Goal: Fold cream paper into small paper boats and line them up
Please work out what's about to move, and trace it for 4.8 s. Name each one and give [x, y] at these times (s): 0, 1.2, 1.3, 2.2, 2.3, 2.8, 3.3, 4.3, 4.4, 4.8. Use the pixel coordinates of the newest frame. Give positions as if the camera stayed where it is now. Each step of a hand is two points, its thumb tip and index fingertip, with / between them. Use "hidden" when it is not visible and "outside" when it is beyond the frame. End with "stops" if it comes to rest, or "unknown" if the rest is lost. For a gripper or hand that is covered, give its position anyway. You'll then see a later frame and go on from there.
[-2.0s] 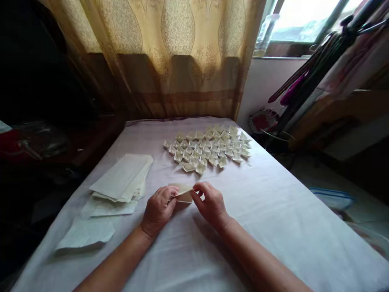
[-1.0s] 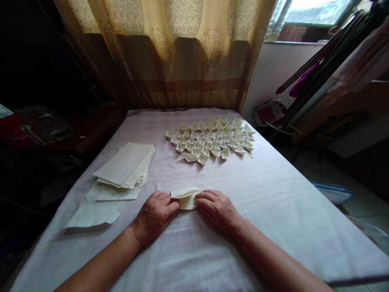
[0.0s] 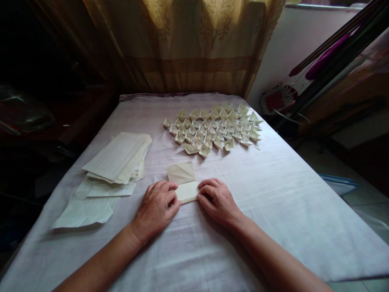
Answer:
left hand: [178, 200]/[175, 205] [177, 200]/[174, 204] [177, 200]/[174, 203] [170, 200]/[173, 203] [171, 200]/[173, 204] [178, 199]/[176, 199] [179, 188]/[182, 190] [171, 209]/[178, 199] [174, 210]/[174, 207] [173, 207]/[171, 208]
right hand: [199, 194]/[199, 199] [201, 197]/[196, 197] [192, 198]/[195, 197] [204, 196]/[200, 197] [203, 196]/[200, 196] [204, 178]/[191, 168] [203, 172]/[199, 173] [189, 199]/[192, 202] [188, 202]/[191, 205] [197, 201]/[197, 204]

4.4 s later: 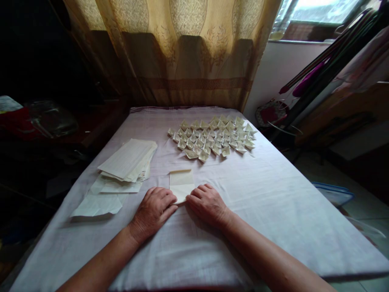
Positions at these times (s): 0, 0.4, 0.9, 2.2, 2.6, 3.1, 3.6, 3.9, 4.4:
left hand: [176, 206]/[176, 204] [174, 203]/[173, 206] [173, 201]/[173, 203] [171, 200]/[174, 199] [170, 203]/[174, 202] [172, 204]/[175, 206] [166, 201]/[173, 193] [166, 194]/[172, 193] [168, 197]/[170, 195]
right hand: [188, 201]/[191, 204] [196, 199]/[196, 203] [193, 199]/[195, 204] [194, 199]/[196, 204] [194, 199]/[192, 203] [187, 201]/[192, 202] [193, 200]/[189, 199] [175, 207]/[174, 204] [172, 205]/[172, 207]

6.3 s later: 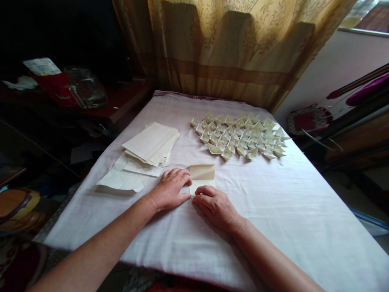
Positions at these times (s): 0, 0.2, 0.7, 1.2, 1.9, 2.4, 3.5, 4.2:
wider cream paper strip: hidden hidden [203, 200] [203, 201] [204, 195] [208, 199] [205, 204] [216, 202]
left hand: [187, 193]/[189, 187] [190, 187]/[194, 182] [190, 188]/[196, 181] [197, 192]/[197, 183] [197, 193]/[197, 182] [201, 191]/[200, 181] [198, 190]/[200, 182] [200, 192]/[206, 182]
right hand: [197, 200]/[194, 204] [197, 200]/[194, 204] [204, 203]/[201, 208] [203, 203]/[204, 207] [206, 199]/[206, 205] [214, 202]/[210, 201] [208, 199]/[208, 200] [222, 200]/[216, 202]

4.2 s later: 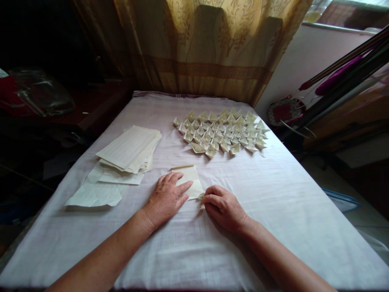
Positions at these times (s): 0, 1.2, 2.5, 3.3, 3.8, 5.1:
cream paper sheet: [188, 182] [188, 180] [189, 183] [185, 176] [183, 175] [188, 185]
wider cream paper strip: [202, 203] [207, 214] [250, 178] stops
left hand: [186, 194]/[191, 183] [194, 195]/[193, 185] [181, 178]/[184, 175] [166, 177]/[174, 173] [168, 167]/[169, 170] [195, 187]/[196, 191]
right hand: [207, 201]/[202, 204] [201, 198]/[203, 202] [214, 185]/[206, 184] [191, 193]/[187, 191] [204, 182]/[199, 180] [205, 192]/[201, 194]

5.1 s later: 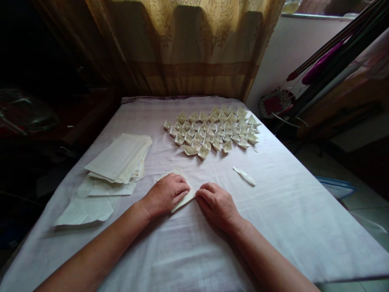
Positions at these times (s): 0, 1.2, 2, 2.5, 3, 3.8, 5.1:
cream paper sheet: [181, 191] [173, 183] [174, 181] [176, 186] [178, 189] stops
left hand: [188, 192]/[189, 195] [191, 200]/[192, 199] [195, 196]/[195, 197] [189, 191]/[194, 191] [187, 197]/[196, 194] stops
right hand: [199, 195]/[196, 198] [201, 194]/[197, 195] [196, 188]/[188, 186] [198, 195]/[197, 198] [197, 193]/[199, 200] [197, 195]/[195, 196] [192, 201]/[190, 199]

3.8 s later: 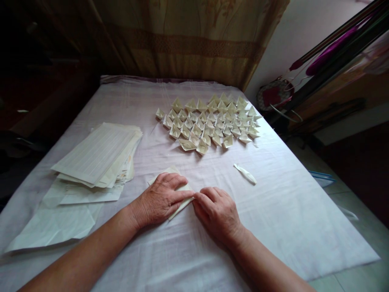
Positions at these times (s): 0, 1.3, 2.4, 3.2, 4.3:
right hand: [197, 198]/[195, 198] [192, 205]/[189, 203] [185, 214]/[182, 217] [179, 218]/[178, 217] [178, 225]/[175, 228]

